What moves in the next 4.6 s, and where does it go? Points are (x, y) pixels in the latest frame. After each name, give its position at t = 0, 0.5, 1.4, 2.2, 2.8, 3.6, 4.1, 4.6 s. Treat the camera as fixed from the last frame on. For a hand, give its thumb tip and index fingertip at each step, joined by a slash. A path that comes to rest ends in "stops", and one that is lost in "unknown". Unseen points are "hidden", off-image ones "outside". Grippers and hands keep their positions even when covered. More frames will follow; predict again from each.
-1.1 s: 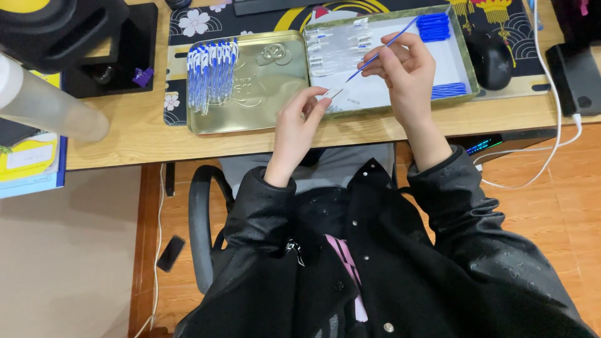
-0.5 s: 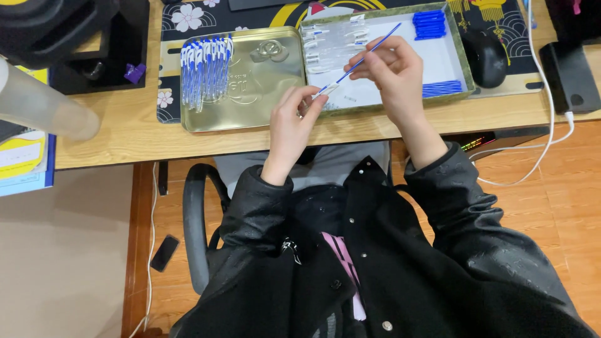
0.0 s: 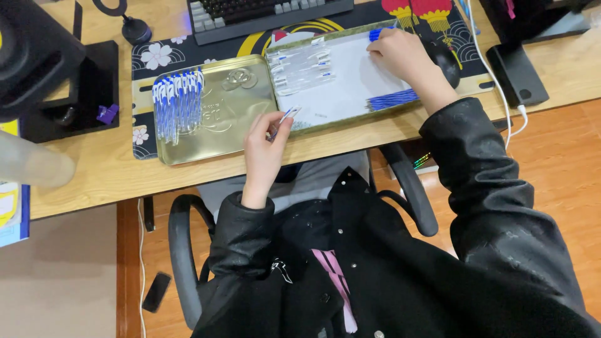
blue pen plunger: hidden hidden hidden (341, 65) (322, 90) (321, 92) (319, 95) (315, 102)
right hand: (377, 48)/(378, 57) (376, 50)/(376, 54) (378, 54)/(377, 49) (350, 51)/(351, 48) (331, 79)/(331, 76) (330, 82)/(331, 80) (327, 86)/(325, 83) (318, 100)/(317, 97)

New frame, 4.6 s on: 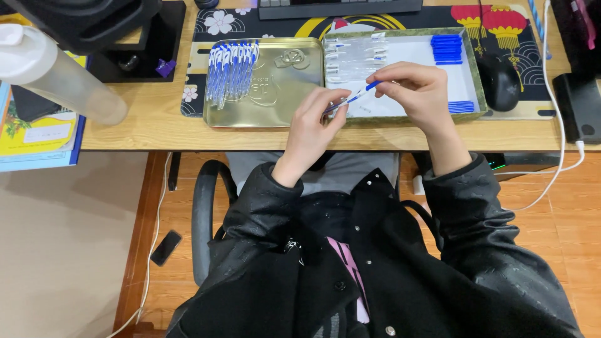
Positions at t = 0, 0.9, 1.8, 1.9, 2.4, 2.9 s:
clear pen barrel with white clip: (345, 101) (330, 103) (327, 100) (329, 100) (327, 105) (325, 105)
blue pen plunger: (372, 85) (347, 97) (343, 95) (345, 95) (338, 100) (334, 102)
left hand: (344, 106)/(349, 97) (328, 107)/(333, 95) (324, 107)/(321, 100) (327, 106)/(322, 101) (332, 108)/(325, 92) (329, 109)/(323, 94)
right hand: (375, 84)/(375, 80) (351, 121)/(350, 92) (353, 119)/(351, 92) (353, 121)/(349, 94) (349, 119)/(344, 97) (355, 117)/(345, 100)

